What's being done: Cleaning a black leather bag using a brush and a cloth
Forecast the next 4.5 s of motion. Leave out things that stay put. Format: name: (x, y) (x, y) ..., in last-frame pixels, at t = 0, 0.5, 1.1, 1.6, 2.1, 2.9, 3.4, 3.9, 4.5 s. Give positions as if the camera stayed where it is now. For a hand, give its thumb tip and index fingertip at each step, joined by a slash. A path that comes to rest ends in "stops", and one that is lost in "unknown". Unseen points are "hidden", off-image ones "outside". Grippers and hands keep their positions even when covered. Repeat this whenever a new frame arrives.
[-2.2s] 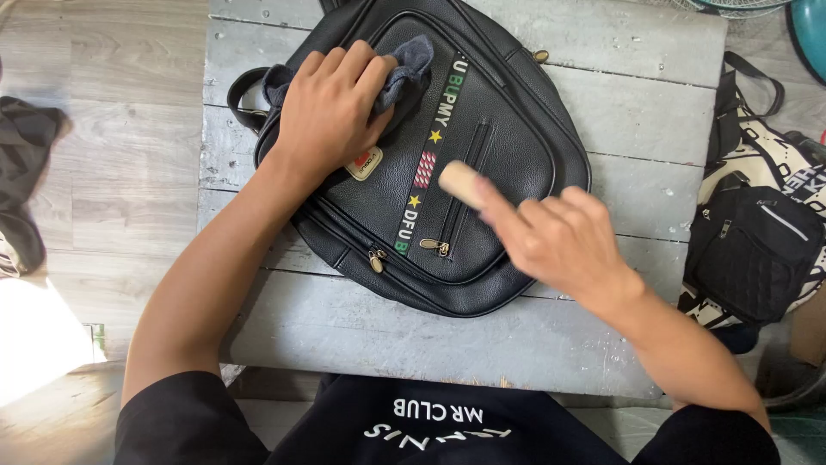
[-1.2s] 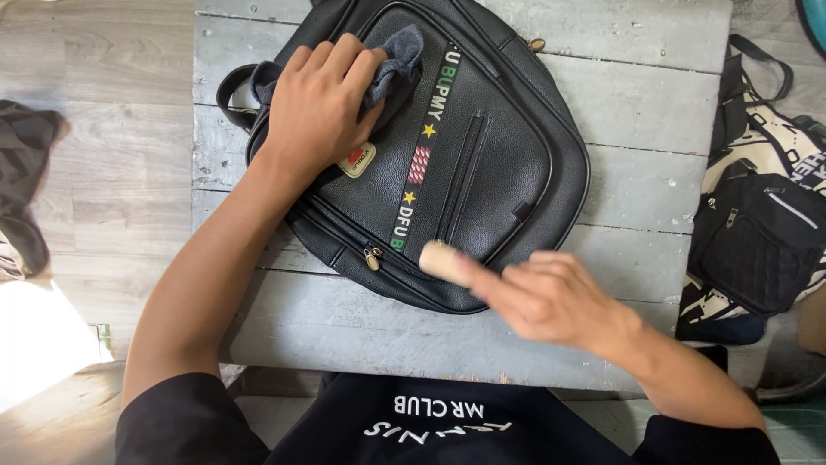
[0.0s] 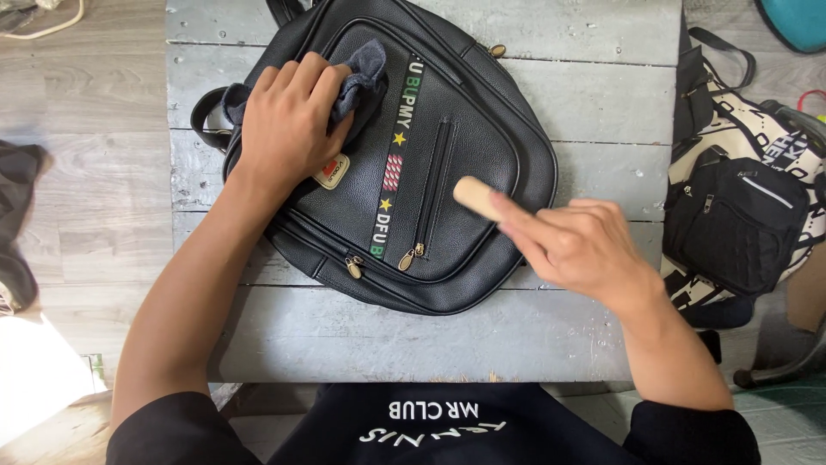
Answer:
wooden brush: (496, 207) (509, 155) (449, 132) (421, 180) (425, 220) (467, 233) (482, 206) (466, 220) (515, 167)
right hand: (512, 219)/(491, 196) (523, 167)/(507, 140) (461, 144)/(437, 125) (440, 189)/(396, 169) (438, 236)/(421, 207) (480, 244)/(464, 221) (498, 214)/(478, 194) (486, 229)/(463, 211) (533, 184)/(510, 164)

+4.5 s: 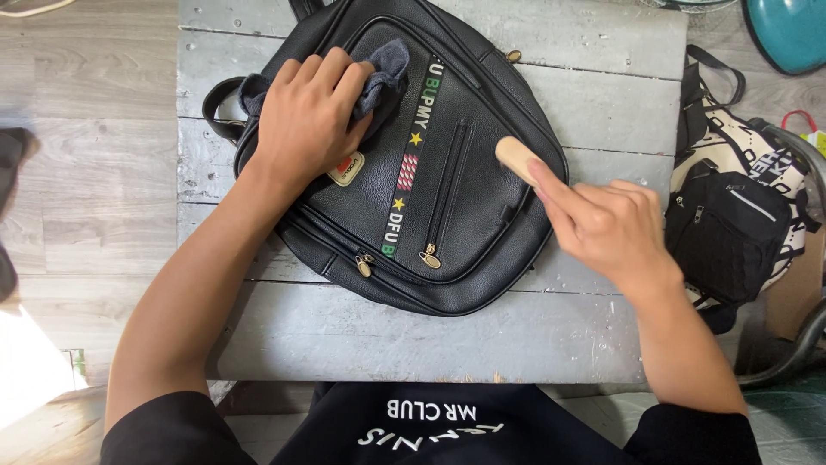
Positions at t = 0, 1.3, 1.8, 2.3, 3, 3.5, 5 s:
wooden brush: (533, 169) (459, 243) (519, 162) (556, 126) (568, 118) (560, 122) (557, 126)
dark blue-grey cloth: (378, 75) (378, 72) (441, 137) (476, 151) (477, 106) (420, 260) (485, 88)
left hand: (369, 112)/(364, 73) (369, 109)/(365, 72) (441, 150)/(437, 133) (482, 155)/(490, 140) (472, 110)/(463, 109) (407, 277)/(415, 258) (480, 118)/(474, 107)
right hand: (549, 187)/(529, 166) (483, 255)/(452, 236) (548, 180)/(528, 154) (586, 151)/(568, 117) (593, 136)/(577, 108) (588, 142)/(577, 108) (585, 142)/(564, 112)

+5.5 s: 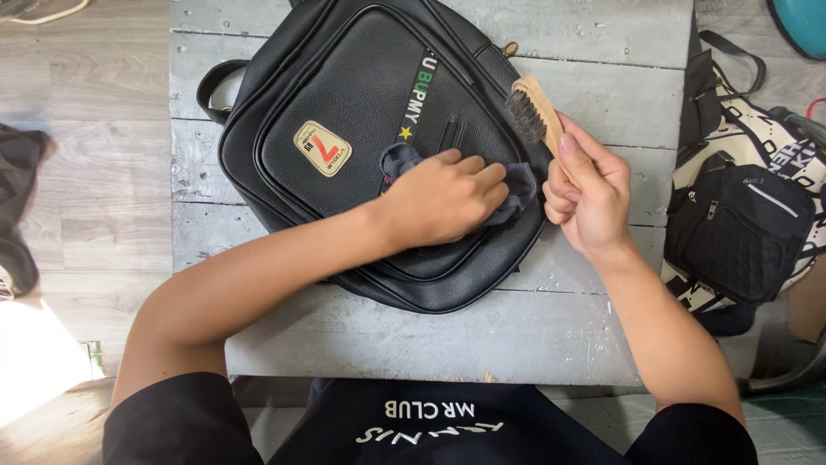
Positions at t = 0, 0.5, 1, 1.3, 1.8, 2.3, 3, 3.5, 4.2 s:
black leather backpack: (388, 149) (388, 149) (388, 149) (388, 149) (388, 149) (397, 151) (370, 137) (363, 121) (361, 125)
wooden brush: (541, 119) (538, 122) (538, 120) (537, 120) (539, 120) (600, 75) (487, 186) (477, 183) (438, 265)
dark blue-grey cloth: (501, 190) (463, 132) (455, 208) (396, 237) (472, 122) (284, 130) (318, 14) (384, 14) (384, 60)
left hand: (491, 196)/(493, 196) (447, 149)/(447, 143) (444, 207)/(451, 200) (379, 255)/(383, 234) (452, 154)/(456, 139) (331, 169)/(244, 138) (333, 54)/outside (381, 36)/outside (393, 73)/(366, 39)
right hand: (572, 139)/(557, 107) (570, 143)/(557, 110) (568, 142)/(554, 109) (566, 142)/(553, 109) (570, 143)/(556, 110) (556, 118)/(575, 131) (483, 218)/(505, 234) (489, 205)/(491, 194) (448, 262)/(449, 245)

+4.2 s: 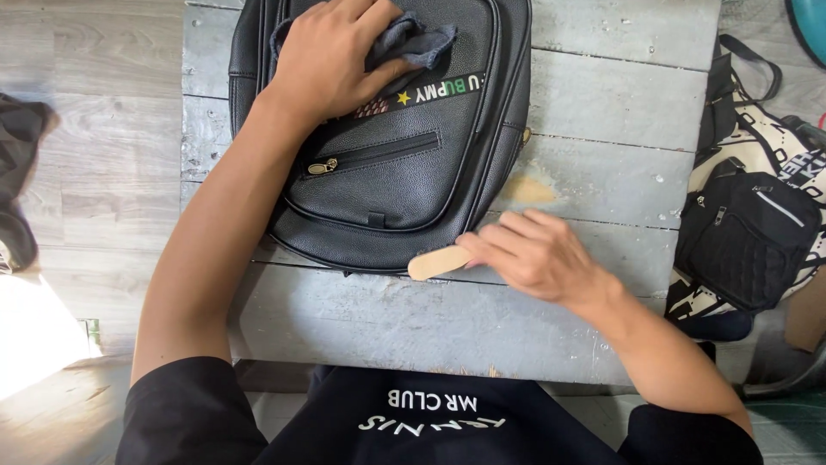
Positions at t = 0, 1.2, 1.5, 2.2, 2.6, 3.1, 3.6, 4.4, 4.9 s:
wooden brush: (452, 258) (516, 167) (467, 240) (477, 192) (466, 214) (447, 238) (438, 254) (449, 237) (467, 196)
dark blue-grey cloth: (407, 45) (406, 43) (409, 43) (406, 42) (407, 43) (407, 43) (410, 45) (277, 12) (283, 15)
left hand: (415, 60)/(390, 23) (412, 62)/(390, 22) (414, 63)/(392, 23) (411, 63)/(386, 26) (414, 63)/(387, 24) (413, 62)/(388, 23) (413, 62)/(388, 26) outside (334, 32)/(224, 5)
right hand: (462, 255)/(463, 239) (529, 183)/(531, 151) (493, 218)/(464, 217) (494, 155)/(480, 161) (486, 182)/(468, 182) (473, 226)/(452, 226) (456, 255)/(452, 249) (484, 226)/(452, 226) (487, 191)/(468, 175)

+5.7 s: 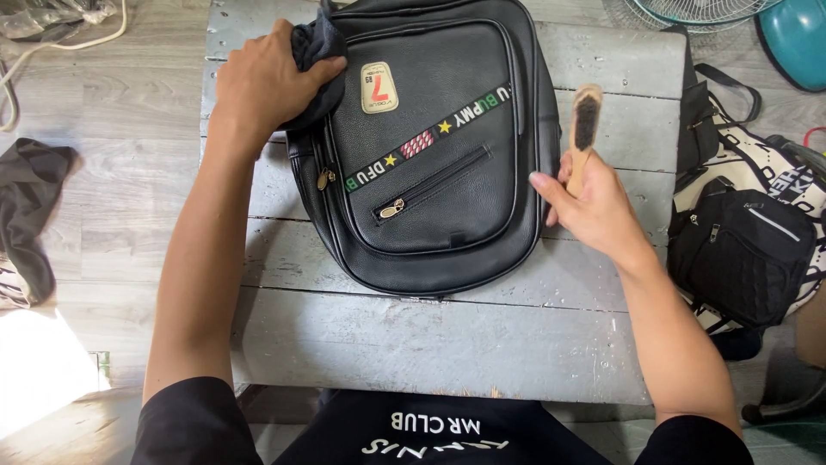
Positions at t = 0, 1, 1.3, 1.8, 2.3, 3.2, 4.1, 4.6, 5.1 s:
black leather backpack: (421, 145) (402, 118) stops
wooden brush: (583, 133) (566, 121) (565, 112) (537, 152) (534, 158) (590, 100) (552, 105) (567, 102) (561, 102)
dark blue-grey cloth: (316, 62) (426, 111) (425, 109) (423, 111) (424, 112) (485, 155) (444, 137) (450, 162) (444, 172)
left hand: (341, 59)/(285, 52) (421, 130)/(418, 82) (420, 130)/(416, 84) (418, 131)/(413, 84) (417, 129)/(414, 82) (501, 162)/(499, 135) (538, 150)/(539, 140) (530, 190)/(537, 182) (542, 195)/(532, 202)
right hand: (535, 176)/(566, 178) (568, 147)/(583, 160) (589, 135)/(584, 146) (537, 178)/(540, 135) (530, 191)/(535, 144) (584, 132)/(596, 94) (563, 128)/(577, 91) (546, 130)/(556, 124) (535, 131)/(563, 140)

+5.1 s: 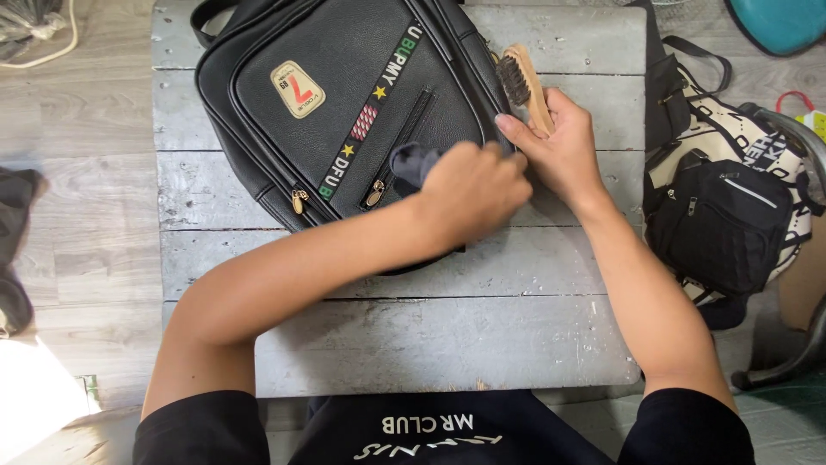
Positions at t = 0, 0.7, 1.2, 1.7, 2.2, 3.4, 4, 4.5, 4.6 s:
wooden brush: (524, 87) (529, 86) (528, 86) (526, 89) (517, 121) (519, 161) (503, 185) (533, 151) (514, 174)
dark blue-grey cloth: (413, 167) (388, 169) (346, 212) (422, 150) (363, 230) (359, 110) stops
left hand: (514, 183)/(504, 191) (475, 218)/(452, 222) (430, 247)/(411, 257) (504, 186)/(491, 188) (369, 260)/(366, 203) (362, 119)/(342, 99) stops
right hand: (501, 118)/(529, 125) (502, 117)/(534, 126) (504, 117)/(538, 126) (503, 119)/(536, 126) (500, 151)/(517, 122) (540, 150)/(505, 157) (533, 166)/(502, 168) (553, 155)/(524, 157) (544, 157)/(516, 161)

